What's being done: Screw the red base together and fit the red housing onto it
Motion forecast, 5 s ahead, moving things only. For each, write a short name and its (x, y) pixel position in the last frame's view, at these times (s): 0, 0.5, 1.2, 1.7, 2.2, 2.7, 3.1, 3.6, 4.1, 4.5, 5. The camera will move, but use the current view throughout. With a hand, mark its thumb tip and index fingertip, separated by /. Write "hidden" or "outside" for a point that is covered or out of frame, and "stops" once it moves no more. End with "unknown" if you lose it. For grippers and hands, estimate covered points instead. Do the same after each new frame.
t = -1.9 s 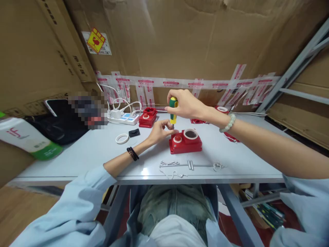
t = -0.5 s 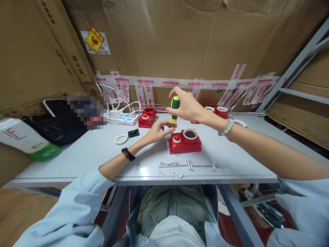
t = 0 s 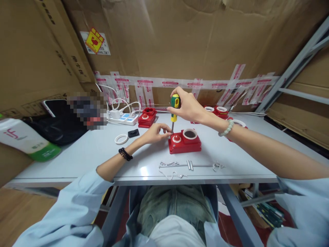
green and yellow screwdriver: (174, 111) (174, 110) (191, 105) (181, 119) (180, 121) (178, 123) (173, 125) (175, 125) (175, 124) (174, 123) (176, 122)
left hand: (172, 134)/(171, 134) (174, 132)/(173, 134) (175, 164)/(175, 163) (169, 145)/(166, 141) (178, 151)/(179, 139) (178, 150)/(177, 139) (177, 149)/(176, 141) (177, 150)/(177, 140) (177, 150)/(179, 138) (177, 143)/(176, 142) (177, 139)/(176, 136)
right hand: (170, 109)/(173, 100) (168, 108)/(171, 100) (183, 102)/(190, 94) (176, 116)/(179, 109) (173, 118)/(180, 111) (166, 118)/(179, 112) (166, 125)/(174, 119) (172, 123)/(169, 122) (173, 123)/(162, 115) (172, 121)/(165, 114) (169, 120)/(169, 115)

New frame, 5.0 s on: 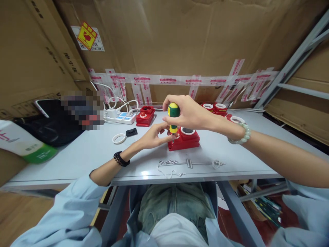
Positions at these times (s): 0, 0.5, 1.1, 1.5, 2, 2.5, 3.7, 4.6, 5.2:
green and yellow screwdriver: (174, 119) (175, 118) (176, 117) (175, 115) (177, 115) (178, 111) (202, 113) (217, 119) (214, 117)
red plastic housing: (184, 137) (184, 137) (184, 137) (184, 137) (184, 137) (184, 137) (184, 137) (194, 113) (195, 113)
white plastic ring: (188, 131) (188, 131) (188, 131) (188, 131) (188, 131) (188, 131) (188, 131) (203, 108) (204, 109)
clear round lens: hidden hidden hidden hidden hidden hidden hidden (190, 146) (156, 132)
left hand: (176, 137)/(175, 134) (178, 139)/(176, 137) (178, 138)/(173, 138) (179, 138)/(172, 137) (179, 139)/(171, 138) (177, 139)/(169, 140) (181, 146)/(178, 122) (182, 138)/(182, 122) (203, 151)/(199, 149)
right hand: (167, 118)/(167, 112) (168, 119)/(169, 111) (168, 117)/(169, 108) (167, 116)/(169, 106) (168, 115)/(172, 106) (168, 108)/(173, 101) (187, 120)/(188, 112) (197, 111)/(199, 109) (195, 113)/(199, 109)

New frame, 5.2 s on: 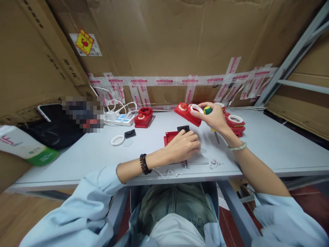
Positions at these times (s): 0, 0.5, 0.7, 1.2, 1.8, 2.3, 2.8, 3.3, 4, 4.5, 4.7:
green and yellow screwdriver: (210, 116) (210, 115) (210, 115) (209, 116) (211, 115) (209, 115) (194, 118) (192, 122) (196, 131) (186, 128) (189, 126)
red plastic housing: (189, 113) (189, 114) (188, 114) (188, 114) (191, 113) (187, 114) (174, 124) (171, 118) (179, 126) (171, 129) (172, 127)
white plastic ring: (197, 109) (196, 109) (196, 109) (195, 110) (198, 109) (195, 111) (174, 119) (162, 116) (167, 120) (162, 127) (163, 125)
black square cover: (184, 129) (184, 129) (184, 129) (184, 129) (161, 123) (130, 132) stops
clear round lens: (152, 133) (128, 124) (127, 138) hidden hidden hidden (126, 142) stops
left hand: (200, 150)/(196, 149) (134, 126)/(132, 128) (133, 136)/(132, 138) (148, 137)/(149, 131) (163, 130)/(162, 118) (137, 129)/(135, 122) (181, 133)/(181, 107) (175, 126)/(170, 105) (171, 128)/(173, 109) (164, 112)/(166, 128) (163, 108)/(165, 130)
right hand: (191, 113)/(196, 109) (191, 113)/(195, 109) (190, 114)/(196, 110) (190, 114)/(195, 110) (192, 113)/(197, 109) (189, 115)/(194, 110) (173, 129)/(180, 107) (174, 129)/(175, 108) (178, 127)/(175, 119) (183, 131)/(170, 120) (182, 129)/(171, 117)

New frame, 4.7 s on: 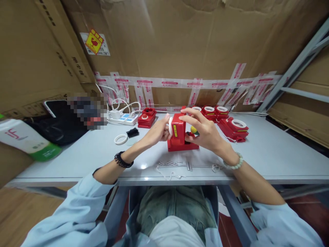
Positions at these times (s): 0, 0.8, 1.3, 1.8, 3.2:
green and yellow screwdriver: (194, 129) (199, 125) (199, 125) (200, 124) (206, 121)
red plastic housing: (178, 129) (184, 123) (185, 122) stops
white plastic ring: (170, 126) (176, 120) (178, 121) (139, 117) (121, 137)
left hand: (169, 109)/(170, 131) (176, 120)/(176, 112) (178, 129)/(180, 112) (144, 119)/(142, 115) (183, 138)/(184, 110)
right hand: (187, 131)/(177, 119) (185, 131)/(186, 112) (184, 132)/(187, 110) (187, 129)/(189, 110) (188, 132)/(196, 106)

